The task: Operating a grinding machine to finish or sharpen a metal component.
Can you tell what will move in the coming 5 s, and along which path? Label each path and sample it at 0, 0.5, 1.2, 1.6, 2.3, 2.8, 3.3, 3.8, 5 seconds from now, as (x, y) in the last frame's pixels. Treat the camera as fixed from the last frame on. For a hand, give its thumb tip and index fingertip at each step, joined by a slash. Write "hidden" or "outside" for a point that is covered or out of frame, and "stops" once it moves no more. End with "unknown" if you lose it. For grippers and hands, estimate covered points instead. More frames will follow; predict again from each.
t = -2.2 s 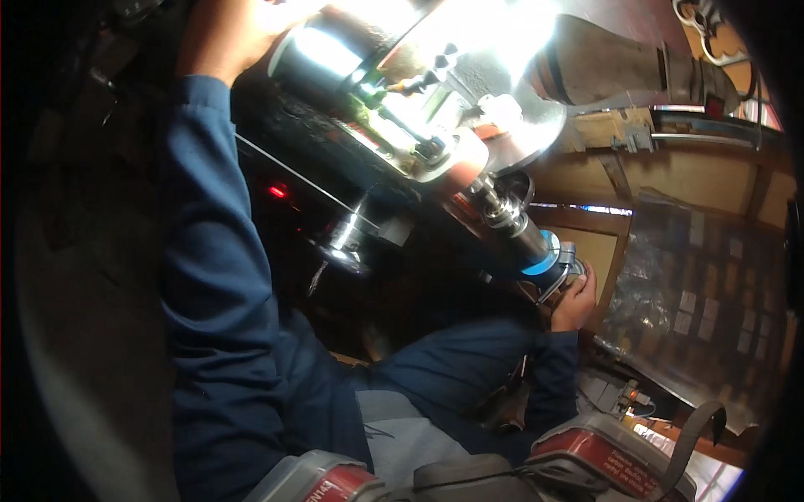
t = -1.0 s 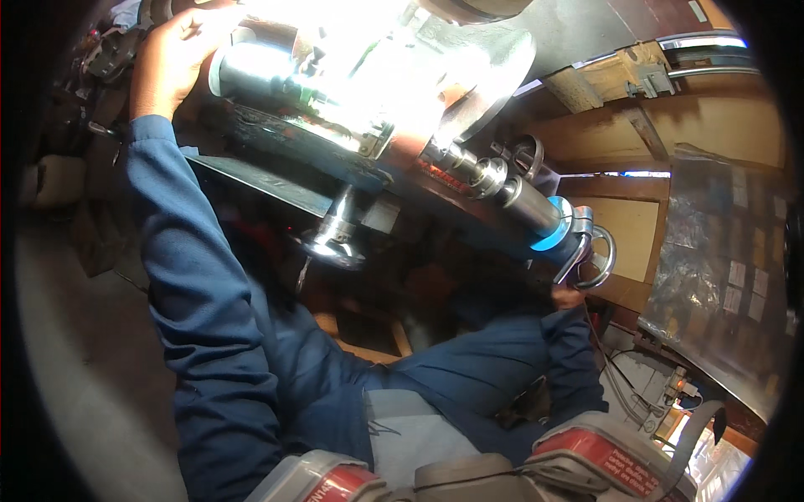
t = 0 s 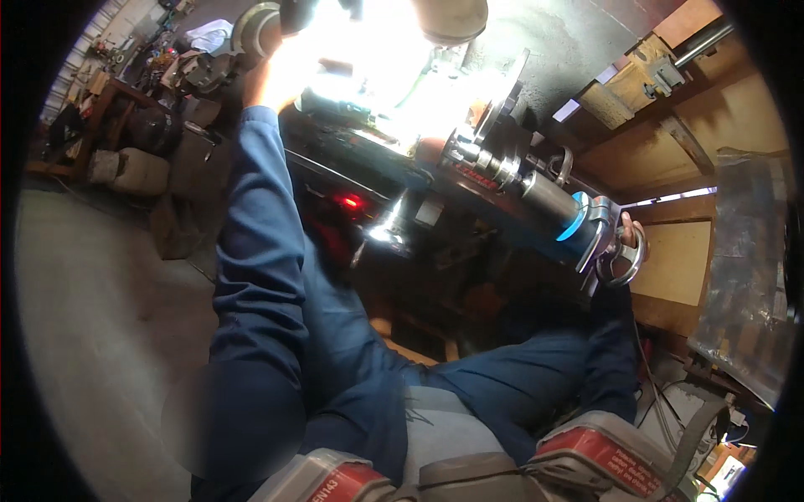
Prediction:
left hand: (303, 60)/(304, 43) (271, 94)/(273, 86) (251, 149)/(241, 147) (395, 250)/(383, 260) (383, 245)/(383, 238) (346, 220)/(337, 210) (359, 245)/(356, 235) (362, 236)/(366, 225) (385, 281)/(385, 284)
right hand: (614, 232)/(629, 221) (619, 194)/(616, 183) (553, 192)/(551, 186) (560, 184)/(559, 182) (553, 210)/(553, 219) (573, 159)/(572, 157) (567, 163)/(563, 160) (551, 205)/(551, 217) (551, 181)/(549, 176)

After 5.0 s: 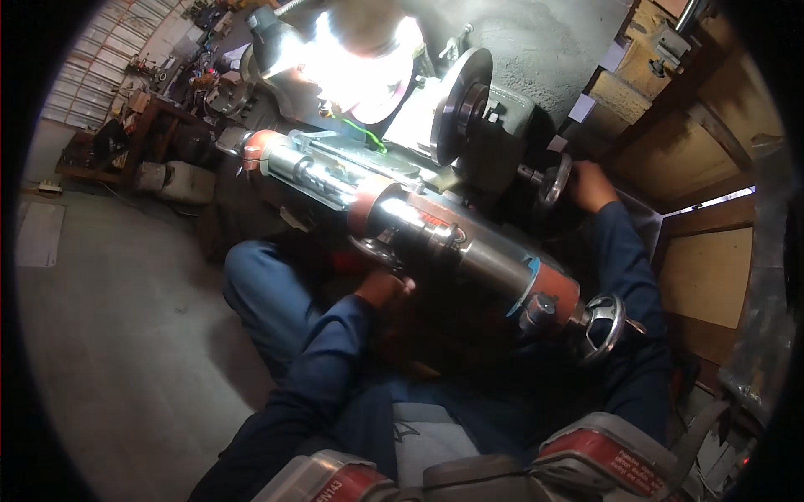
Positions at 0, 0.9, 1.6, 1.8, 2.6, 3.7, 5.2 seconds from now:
left hand: (395, 290)/(397, 293) (387, 259)/(386, 250) (384, 248)/(382, 234) (385, 253)/(353, 225) (388, 269)/(354, 230) (379, 244)/(382, 236) (396, 253)/(350, 227)
right hand: (561, 187)/(560, 181) (566, 202)/(570, 214) (578, 179)/(579, 179) (570, 212)/(571, 224) (552, 208)/(548, 203) (553, 213)/(546, 207) (565, 229)/(571, 225)

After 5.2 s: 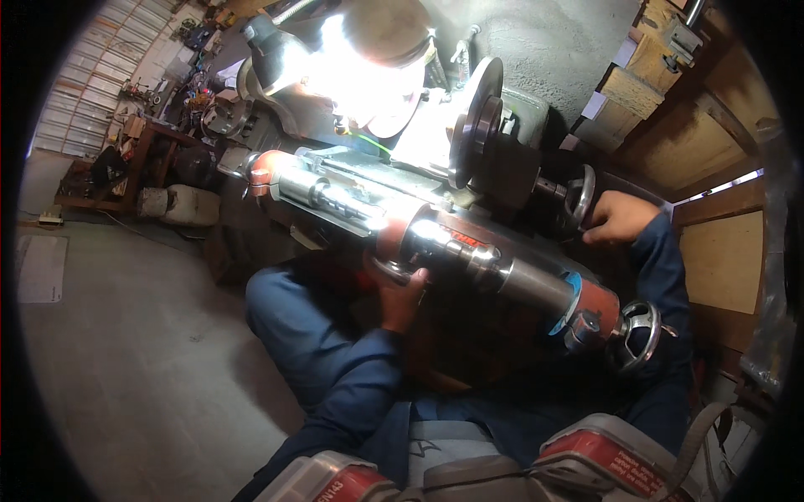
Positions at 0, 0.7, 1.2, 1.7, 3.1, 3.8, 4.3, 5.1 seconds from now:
left hand: (422, 272)/(370, 248) (431, 275)/(368, 248) (433, 277)/(368, 248) (435, 276)/(377, 249) (417, 283)/(411, 225) (398, 275)/(412, 256) (406, 282)/(414, 267) (409, 281)/(424, 258)
right hand: (592, 235)/(596, 229) (576, 228)/(568, 226) (593, 234)/(592, 227) (589, 188)/(586, 186) (594, 178)/(593, 178) (605, 178)/(601, 177) (612, 178)/(607, 175) (612, 174)/(606, 176)

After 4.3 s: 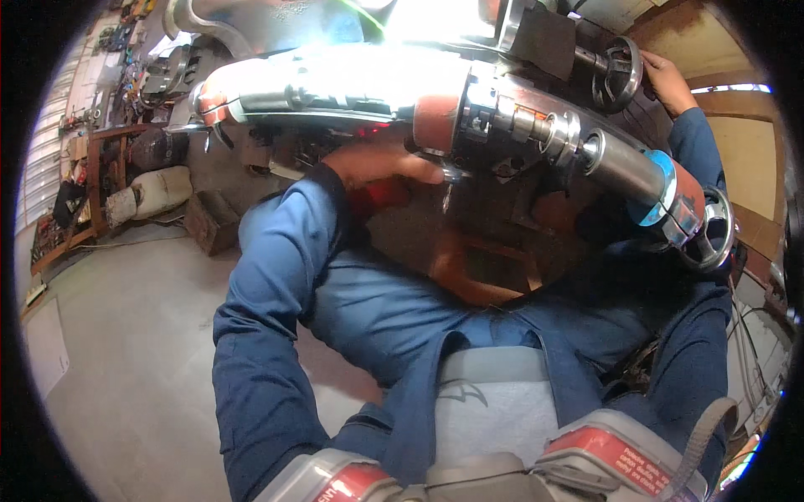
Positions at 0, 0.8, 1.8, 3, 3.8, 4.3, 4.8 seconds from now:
left hand: (442, 182)/(441, 164) (446, 180)/(454, 149) (436, 183)/(435, 149) (436, 174)/(448, 141) (441, 180)/(438, 146) (441, 182)/(441, 133) (435, 178)/(436, 140)
right hand: (636, 57)/(628, 54) (640, 53)/(631, 54) (636, 59)/(629, 60) (617, 116)/(613, 117) (624, 64)/(617, 60) (642, 62)/(636, 67) (639, 102)/(638, 115)

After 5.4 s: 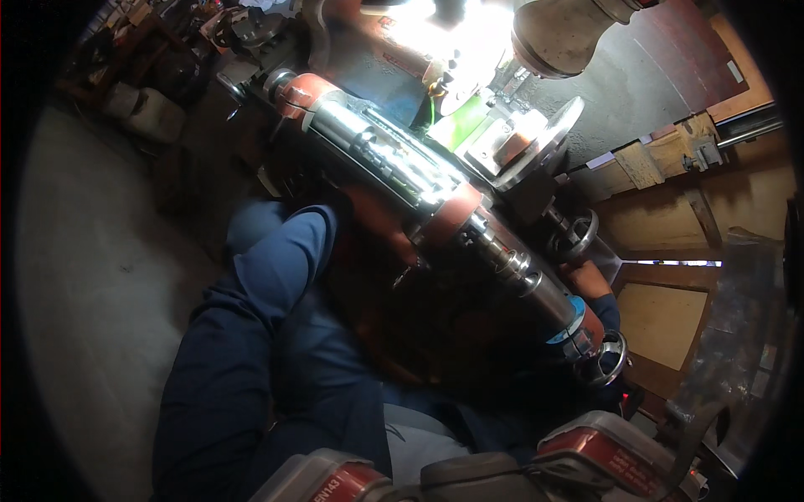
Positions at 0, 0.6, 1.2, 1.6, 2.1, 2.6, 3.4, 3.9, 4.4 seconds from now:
left hand: (407, 260)/(421, 225) (411, 263)/(420, 226) (412, 266)/(419, 234) (411, 263)/(418, 227) (410, 263)/(423, 221) (409, 265)/(420, 227) (408, 264)/(417, 225) (408, 262)/(426, 222) (406, 259)/(405, 223)
right hand: (561, 266)/(559, 261) (571, 241)/(571, 230) (591, 225)/(583, 217) (600, 231)/(592, 231) (583, 258)/(576, 266) (567, 259)/(562, 251) (599, 230)/(591, 229) (564, 270)/(560, 269) (569, 237)/(567, 229)

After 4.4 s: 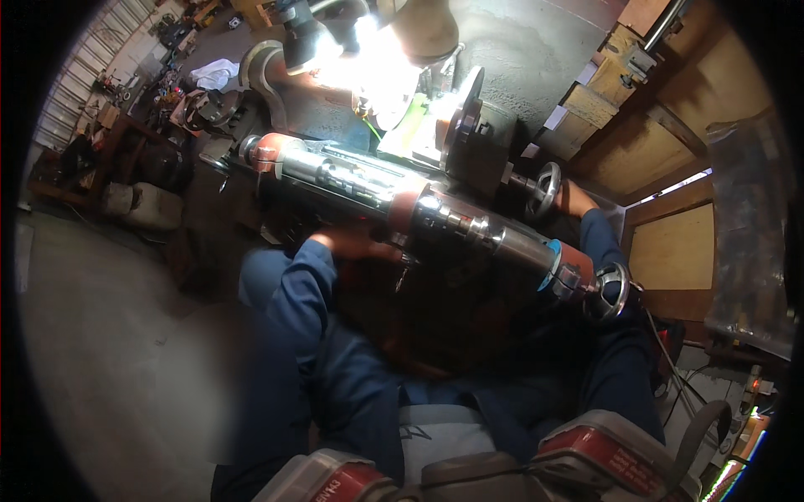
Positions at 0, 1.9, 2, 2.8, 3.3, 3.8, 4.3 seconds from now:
small chrome handwheel with crank handle: (402, 257) (392, 252) (393, 251) (393, 247) (395, 249) (386, 234) (364, 227)
left hand: (396, 263)/(389, 234) (391, 271)/(393, 270) (380, 265)/(380, 263) (400, 264)/(402, 266) (407, 264)/(412, 265) (390, 251)/(391, 241) (381, 292)/(382, 273)
right hand: (552, 198)/(547, 192) (561, 194)/(560, 197) (560, 186)/(563, 184) (601, 289)/(610, 279) (602, 298)/(616, 287) (587, 279)/(598, 275) (587, 357)/(590, 359)

